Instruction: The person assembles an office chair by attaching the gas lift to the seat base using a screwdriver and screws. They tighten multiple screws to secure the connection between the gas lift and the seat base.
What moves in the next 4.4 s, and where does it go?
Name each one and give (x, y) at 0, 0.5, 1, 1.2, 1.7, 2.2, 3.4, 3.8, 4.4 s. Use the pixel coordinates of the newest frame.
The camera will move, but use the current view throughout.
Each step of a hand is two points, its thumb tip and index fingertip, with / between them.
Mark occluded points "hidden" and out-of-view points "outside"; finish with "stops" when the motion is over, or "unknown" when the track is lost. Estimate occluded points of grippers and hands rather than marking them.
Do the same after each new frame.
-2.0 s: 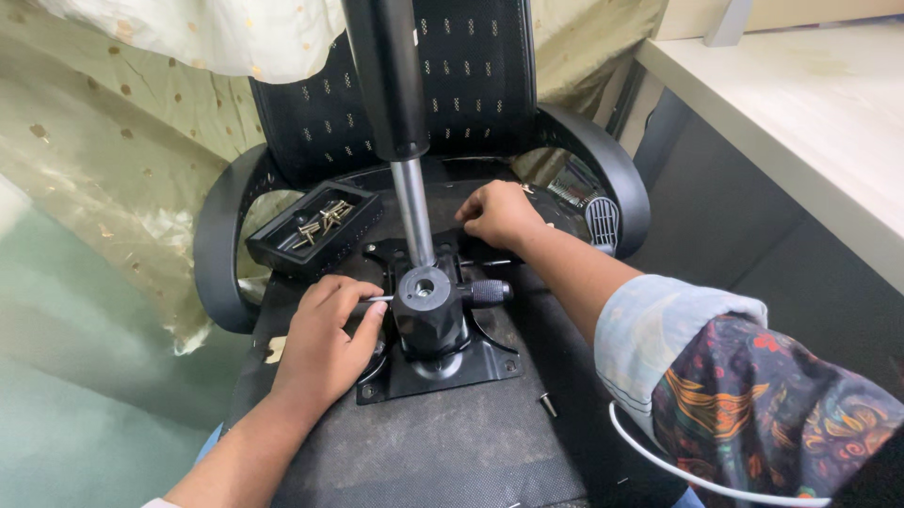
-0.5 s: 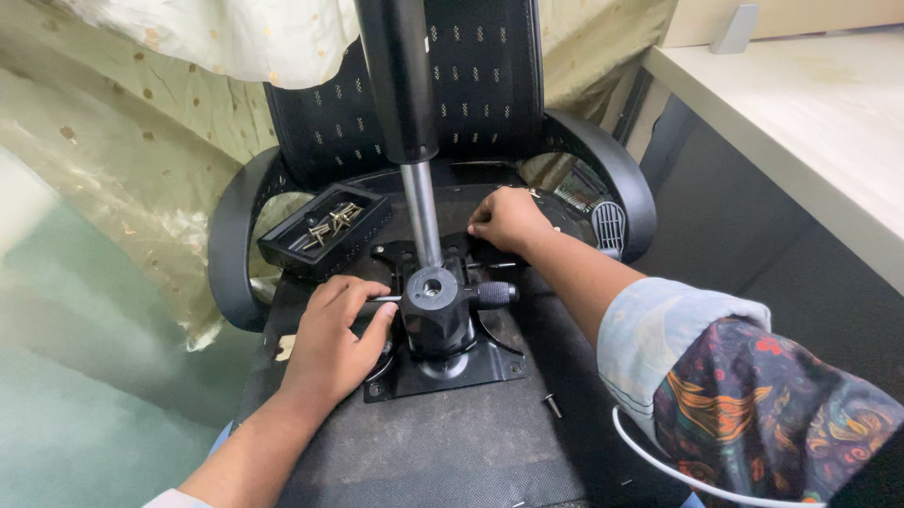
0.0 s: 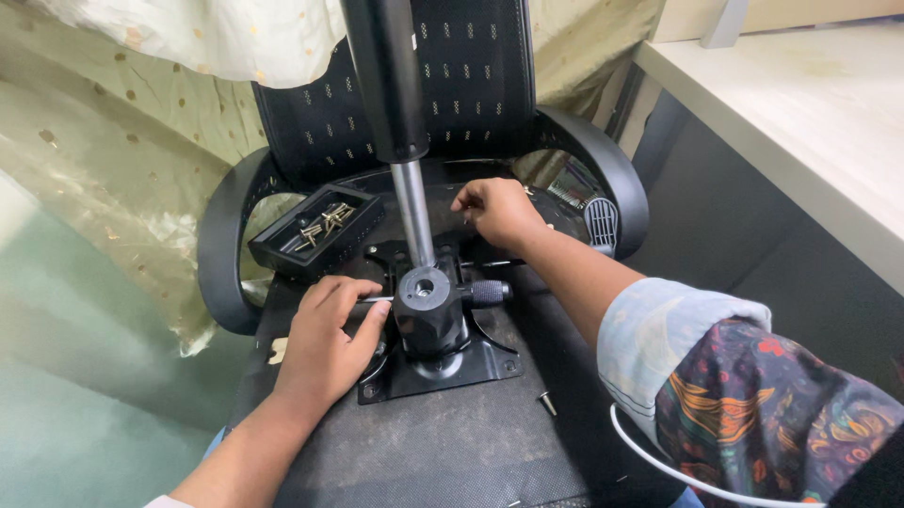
black-handled screwdriver: (364, 301) (358, 298) (349, 296) (346, 297) (342, 300) (337, 302) (332, 266) (327, 246) (316, 257)
small metal screw: (466, 216) (435, 223) (378, 259) (351, 277) (331, 269) (314, 262) hidden hidden hidden
left hand: (384, 307)/(374, 290) (370, 294)/(363, 276) (366, 294)/(346, 259) (365, 292)/(347, 264) (344, 296)/(346, 282) (318, 270)/(313, 258) (309, 247)/(305, 249) (323, 260)/(314, 237) (387, 296)/(386, 275)
right hand: (468, 216)/(458, 207) (430, 206)/(429, 201) (369, 259)/(372, 248) (350, 285)/(346, 271) (338, 295)/(357, 265) (341, 294)/(389, 288) (339, 287)/(394, 281) (344, 280)/(388, 283) (334, 291)/(315, 271)

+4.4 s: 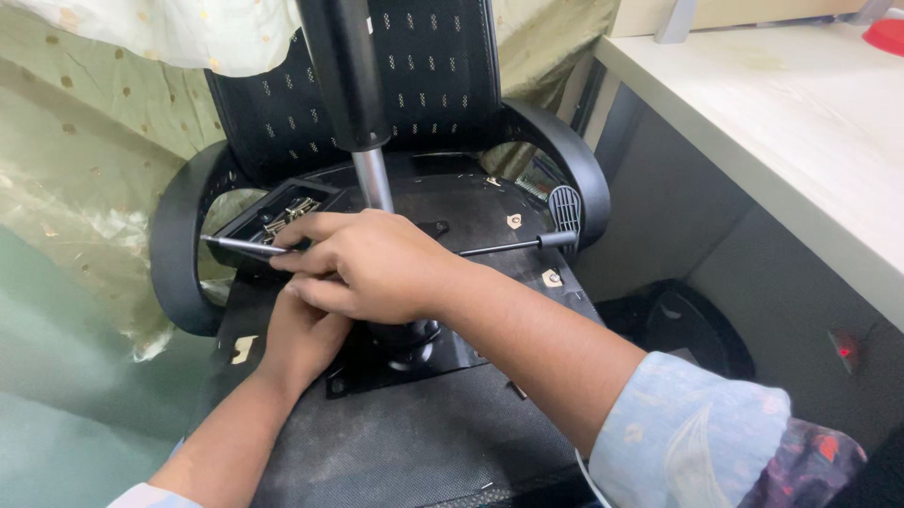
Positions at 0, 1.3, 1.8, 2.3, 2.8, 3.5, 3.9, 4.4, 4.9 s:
black-handled screwdriver: (280, 254) (262, 205) (259, 201) (306, 195) (305, 187) (311, 186) (310, 184) (317, 184) (304, 179)
left hand: (356, 293)/(354, 272) (275, 260)/(241, 225) (233, 189)/(199, 167) (295, 175)/(248, 128) (297, 158)/(256, 98) (311, 157)/(283, 101) (311, 154)/(281, 99) (326, 154)/(302, 106) (297, 122)/(282, 106)
right hand: (298, 287)/(278, 268) (301, 292)/(293, 263) (370, 271)/(366, 234) (453, 245)/(433, 286) (449, 248)/(437, 290) (449, 248)/(438, 294) (450, 248)/(437, 293) (446, 248)/(435, 294) (440, 251)/(431, 294)

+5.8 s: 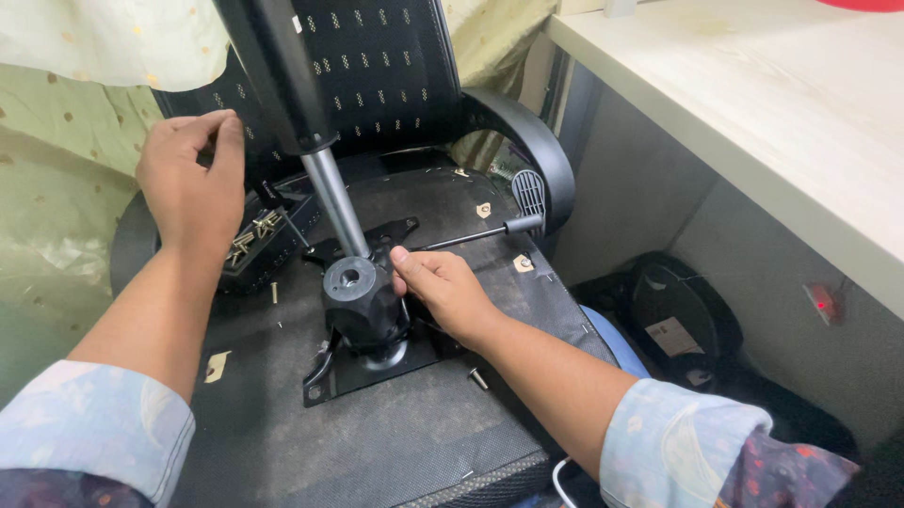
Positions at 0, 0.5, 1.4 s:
left hand: (232, 128)/(230, 121) (251, 134)/(230, 118) (238, 126)/(230, 123)

